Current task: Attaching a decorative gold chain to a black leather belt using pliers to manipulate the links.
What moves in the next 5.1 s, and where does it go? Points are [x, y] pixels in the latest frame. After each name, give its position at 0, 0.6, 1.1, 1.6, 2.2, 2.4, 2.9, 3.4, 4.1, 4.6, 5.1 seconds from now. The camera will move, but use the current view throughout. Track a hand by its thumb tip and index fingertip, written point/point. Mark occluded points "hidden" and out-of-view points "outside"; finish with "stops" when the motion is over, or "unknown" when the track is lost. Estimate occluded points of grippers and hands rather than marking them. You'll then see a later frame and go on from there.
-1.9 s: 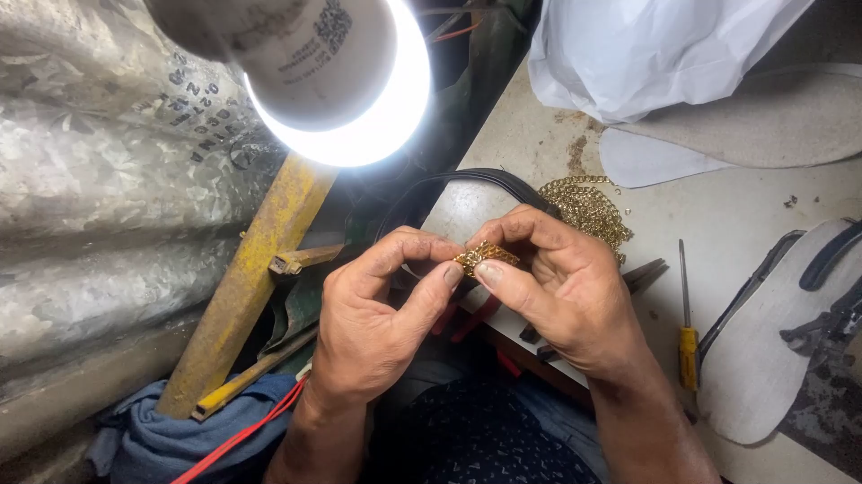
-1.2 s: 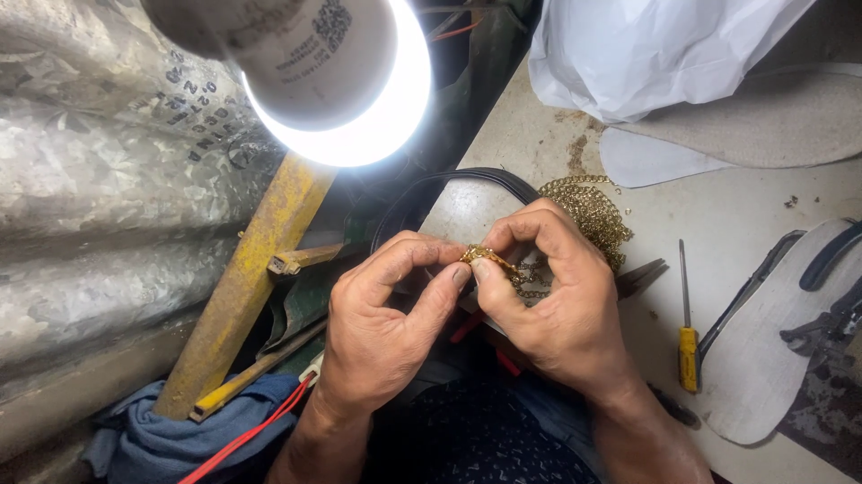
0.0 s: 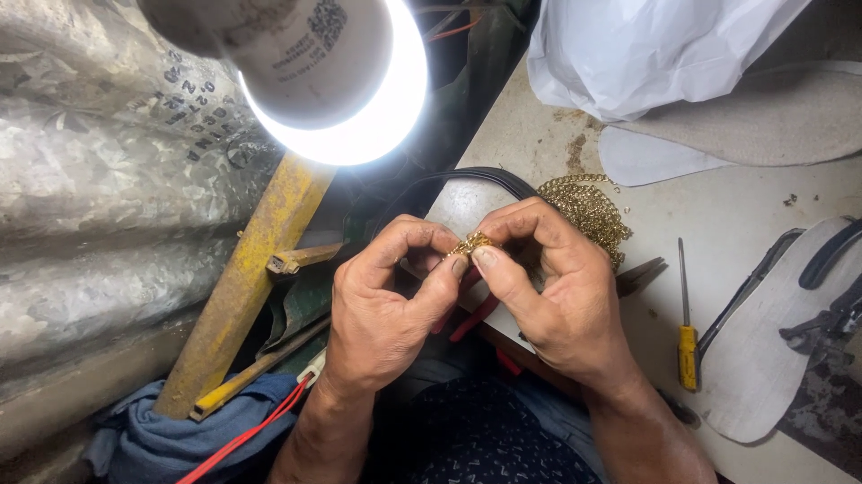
left hand: [458, 258]/[454, 254] [464, 255]/[463, 253] [462, 257]/[458, 256] [458, 255]/[460, 257] [460, 257]/[460, 257] [483, 263]/[469, 256] [475, 260]/[461, 256] [468, 261]/[460, 256] [464, 262]/[457, 259] stops
right hand: [485, 250]/[487, 248] [494, 245]/[499, 237] [491, 243]/[502, 234] [481, 256]/[505, 225] [503, 240]/[523, 212] [500, 243]/[520, 214] [495, 250]/[522, 215] [494, 249]/[511, 215] [496, 247]/[495, 211] [488, 254]/[479, 252] [482, 261]/[478, 256]

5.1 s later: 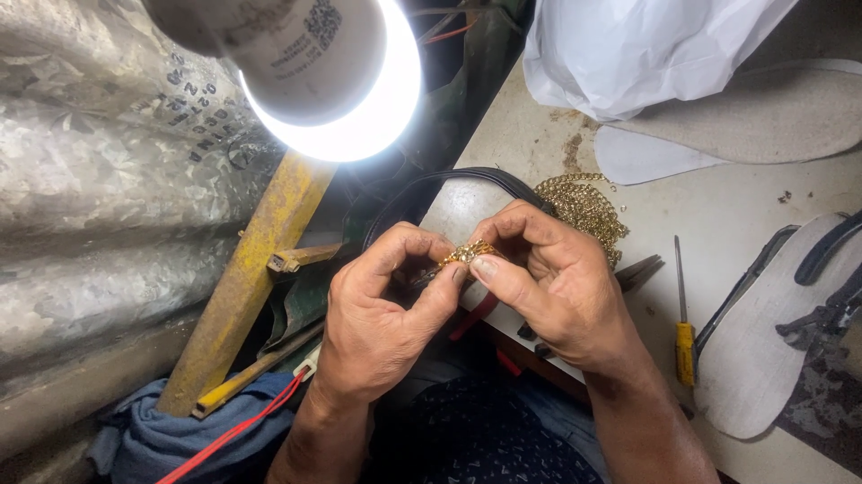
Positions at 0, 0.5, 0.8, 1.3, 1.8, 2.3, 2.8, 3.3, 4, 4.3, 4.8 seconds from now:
right hand: [479, 259]/[475, 255] [487, 252]/[495, 252] [496, 251]/[485, 252] [489, 251]/[483, 253] [482, 256]/[462, 244] [481, 250]/[471, 242] [478, 254]/[476, 255] [482, 251]/[473, 262] [473, 262]/[476, 259] [486, 259]/[482, 253] [489, 248]/[486, 253]

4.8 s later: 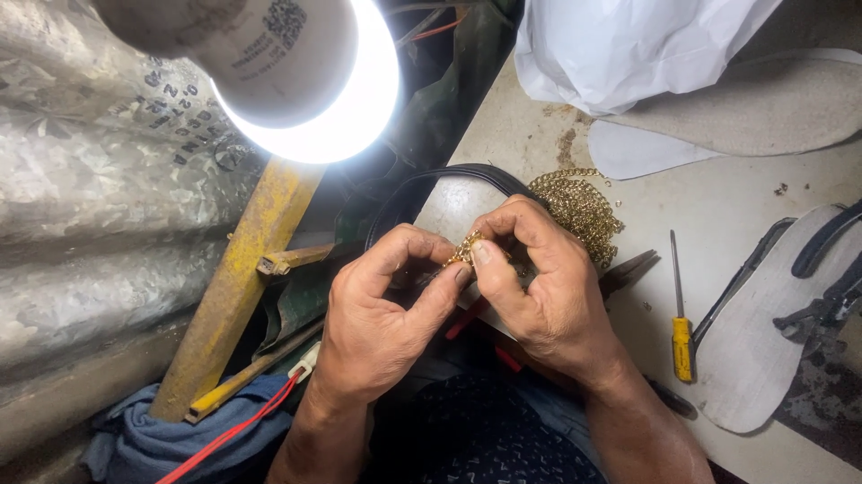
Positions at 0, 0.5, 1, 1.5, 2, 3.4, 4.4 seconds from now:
left hand: [464, 267]/[455, 271] [461, 260]/[453, 259] [461, 263]/[451, 260] [448, 263]/[445, 255] [449, 261]/[447, 258] [451, 276]/[446, 277] [442, 257]/[444, 240]

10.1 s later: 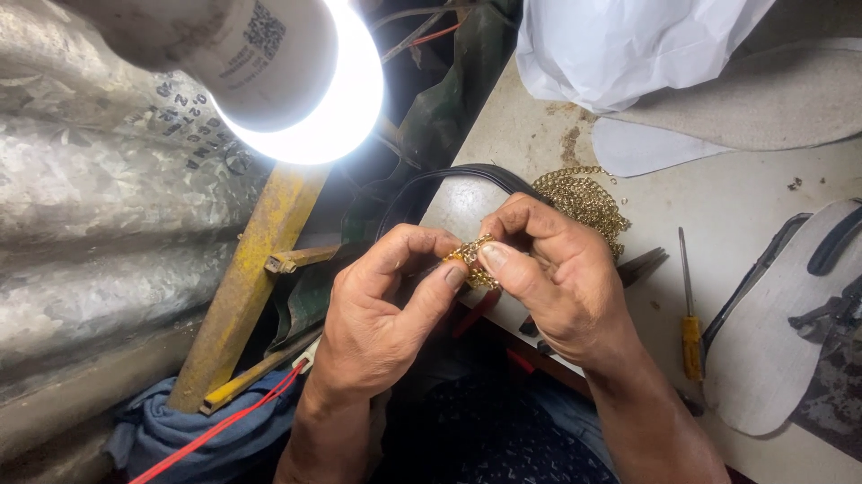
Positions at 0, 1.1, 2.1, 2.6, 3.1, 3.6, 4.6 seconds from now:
right hand: [490, 249]/[485, 257] [487, 250]/[477, 250] [489, 250]/[477, 252] [488, 239]/[482, 232] [485, 239]/[477, 239] [481, 249]/[473, 252] [485, 256]/[471, 260]

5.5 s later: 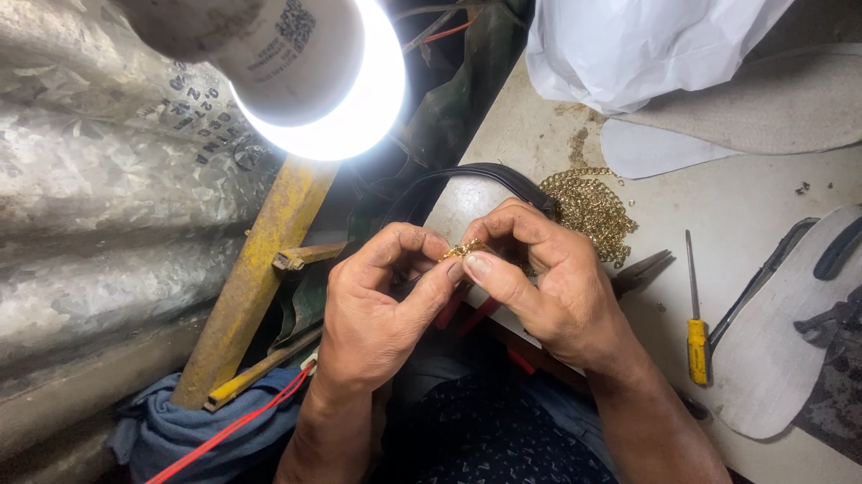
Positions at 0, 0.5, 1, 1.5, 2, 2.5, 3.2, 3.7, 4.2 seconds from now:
left hand: [461, 263]/[445, 259] [461, 263]/[454, 266] [451, 264]/[452, 264] [453, 259]/[449, 259] [451, 263]/[451, 259] [446, 262]/[451, 250] [451, 246]/[453, 237] [467, 256]/[458, 245] [452, 252]/[451, 246]
right hand: [477, 259]/[468, 254] [484, 252]/[473, 257] [475, 261]/[474, 258] [482, 248]/[471, 253] [488, 248]/[470, 252] [474, 247]/[466, 238] [483, 235]/[487, 235] [493, 234]/[497, 238] [487, 243]/[478, 239]

